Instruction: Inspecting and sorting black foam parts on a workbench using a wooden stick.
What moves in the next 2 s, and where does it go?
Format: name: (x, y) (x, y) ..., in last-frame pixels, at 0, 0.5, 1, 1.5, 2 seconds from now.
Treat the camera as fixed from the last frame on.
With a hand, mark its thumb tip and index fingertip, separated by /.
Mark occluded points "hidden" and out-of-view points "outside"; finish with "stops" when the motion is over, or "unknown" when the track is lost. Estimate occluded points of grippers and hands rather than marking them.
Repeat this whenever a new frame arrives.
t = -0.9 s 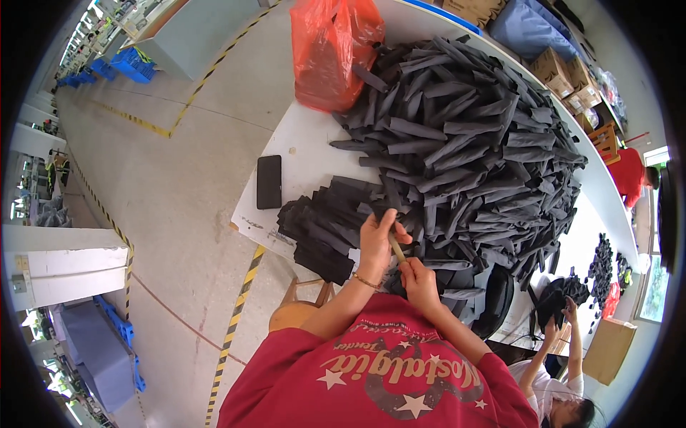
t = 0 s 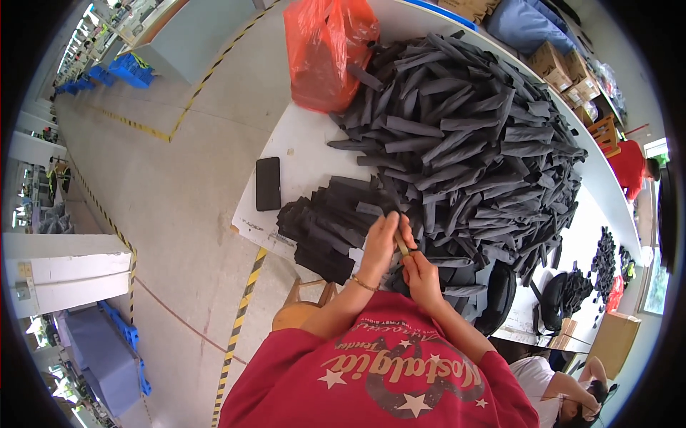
wooden stick: (401, 242) (386, 221) (393, 256) (393, 264) (402, 265)
black fabric sleeve piece: (392, 212) (384, 212) (369, 210) stops
left hand: (393, 214)/(406, 219) (379, 188)/(382, 192) (348, 176)/(355, 183) (352, 193)/(363, 200) (369, 197)/(382, 205)
right hand: (405, 259)/(403, 265) (400, 251)/(399, 252) (405, 278)/(407, 277) (408, 291)/(413, 291) (417, 289)/(419, 292)

